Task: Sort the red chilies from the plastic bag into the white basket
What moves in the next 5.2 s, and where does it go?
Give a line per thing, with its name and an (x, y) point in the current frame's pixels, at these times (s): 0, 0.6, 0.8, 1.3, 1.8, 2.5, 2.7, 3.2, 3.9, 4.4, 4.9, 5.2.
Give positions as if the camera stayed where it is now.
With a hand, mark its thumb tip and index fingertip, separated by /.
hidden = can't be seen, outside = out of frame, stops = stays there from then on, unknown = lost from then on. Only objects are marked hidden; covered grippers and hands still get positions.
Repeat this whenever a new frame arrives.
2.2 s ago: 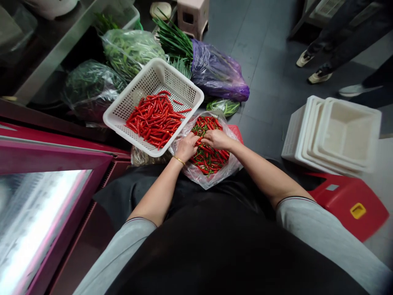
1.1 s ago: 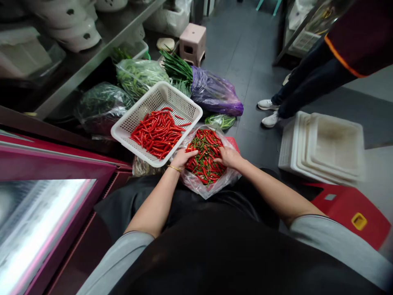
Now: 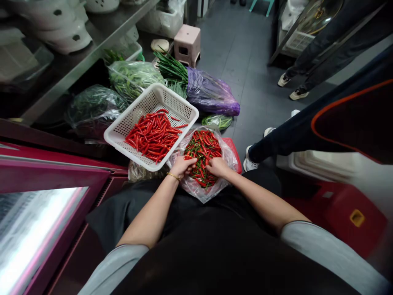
handful of red chilies: (190, 162) (196, 166) (198, 165) (195, 159) (198, 162) (188, 158) (193, 166) (192, 156) (197, 161) (191, 162) hidden hidden
red chili: hidden hidden hidden hidden hidden hidden hidden hidden hidden hidden (214, 148) (210, 155)
right hand: (205, 167)/(209, 168) (205, 176)/(206, 176) (203, 173)/(203, 178) (209, 154)/(211, 156) (215, 165)/(218, 167) (213, 170)/(216, 171) (210, 167)/(210, 169) (205, 178)/(211, 181) (207, 157)/(209, 156) (216, 157)/(218, 156) (211, 147)/(209, 150) (213, 148)/(214, 156)

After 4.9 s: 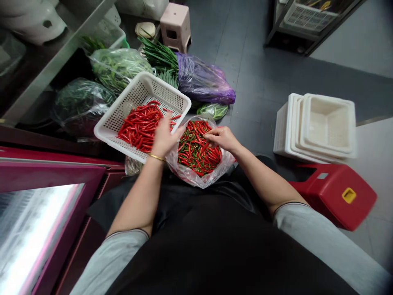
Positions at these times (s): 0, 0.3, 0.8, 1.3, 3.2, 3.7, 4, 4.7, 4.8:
red chili: (208, 136) (204, 143) (201, 145) (200, 145) (176, 121) hidden hidden hidden hidden
left hand: (183, 131)/(172, 117) (211, 152)/(205, 157) (201, 147)/(199, 150) (200, 146)/(201, 152) (188, 143)/(186, 152) (194, 141)/(194, 148) (192, 141)/(195, 146) (198, 151)/(193, 158) (201, 157)/(197, 165)
right hand: (204, 135)/(203, 139) (207, 136)/(208, 144) (205, 145)/(207, 146) (203, 147)/(208, 147) (187, 126)/(189, 126) (197, 145)/(197, 146) (194, 150)/(188, 147) (194, 152)/(203, 159) (197, 156)/(205, 166)

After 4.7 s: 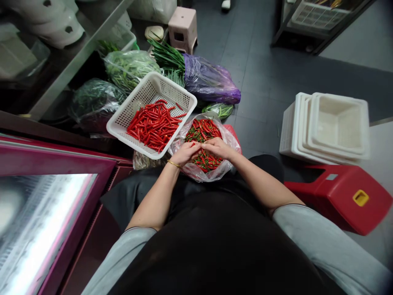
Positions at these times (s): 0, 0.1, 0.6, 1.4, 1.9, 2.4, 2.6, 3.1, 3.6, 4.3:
handful of red chilies: hidden hidden (188, 147) (192, 147) (192, 154) (199, 153) (194, 148) (189, 145) (184, 142) (190, 147)
left hand: (203, 145)/(199, 154) (207, 152)/(202, 160) (193, 146)/(193, 149) (202, 148)/(201, 147) (198, 149)/(198, 151) (201, 156)/(199, 157) (200, 151)/(195, 154) unknown
right hand: (199, 146)/(208, 154) (202, 150)/(210, 160) (205, 150)/(204, 151) (208, 137)/(210, 139) (208, 138)/(205, 138) (203, 149)/(205, 150) (205, 143)/(204, 145) (203, 141)/(203, 144) (205, 151)/(203, 151) (214, 151)/(216, 152)

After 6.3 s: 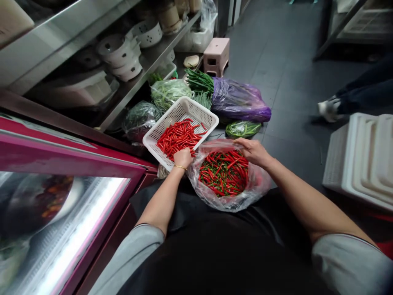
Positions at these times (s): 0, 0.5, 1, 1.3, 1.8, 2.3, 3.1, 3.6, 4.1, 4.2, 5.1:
clear plastic bag of red chilies: (227, 174) (231, 170) (229, 169) (230, 168) (264, 173) (266, 166) (241, 172) (239, 172) (234, 170) (235, 170) (242, 173)
handful of red chilies: (191, 152) (181, 155) (195, 168) (186, 164) (143, 121) (177, 191) (166, 151) (201, 154) hidden hidden hidden
left hand: (190, 155)/(188, 154) (181, 157)/(180, 155) (195, 166)/(192, 155) (197, 166)/(192, 165) (198, 122)/(165, 143) (212, 195)/(184, 190) (175, 154)/(171, 151) (205, 161)/(208, 157) unknown
right hand: (240, 149)/(232, 145) (274, 139)/(267, 135) (261, 128)/(256, 130) (265, 124)/(261, 126) (311, 103)/(296, 112) unknown

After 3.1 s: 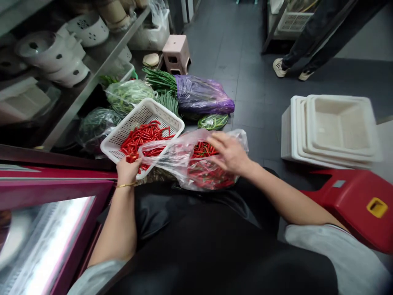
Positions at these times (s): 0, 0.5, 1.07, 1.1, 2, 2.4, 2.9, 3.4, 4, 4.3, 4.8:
handful of red chilies: (131, 157) (172, 153) hidden hidden hidden hidden hidden hidden hidden hidden hidden
left hand: (142, 158)/(137, 156) (177, 158)/(179, 154) unknown
right hand: (212, 157)/(208, 143) (216, 180)/(214, 176) (210, 157)/(210, 157) (210, 156)/(209, 155) (234, 166)/(246, 152) (246, 145)/(243, 151) (236, 139)/(238, 133) (209, 123)/(211, 130) (212, 192)/(207, 195) (210, 158)/(207, 157) (208, 153)/(210, 154)

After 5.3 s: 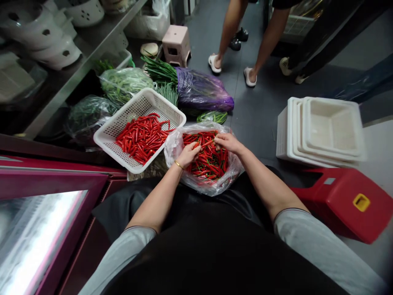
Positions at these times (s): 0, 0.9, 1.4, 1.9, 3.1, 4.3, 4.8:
handful of red chilies: (199, 146) (198, 148) (191, 142) hidden (191, 156) (199, 152) (197, 154)
left hand: (202, 144)/(197, 149) (202, 154)/(201, 151) (197, 141)/(193, 150) unknown
right hand: (210, 140)/(214, 145) (207, 155)/(211, 159) (207, 153)/(209, 156) (208, 155)/(211, 156) (203, 159)/(205, 159) (203, 148)/(207, 151) (203, 144)/(206, 150)

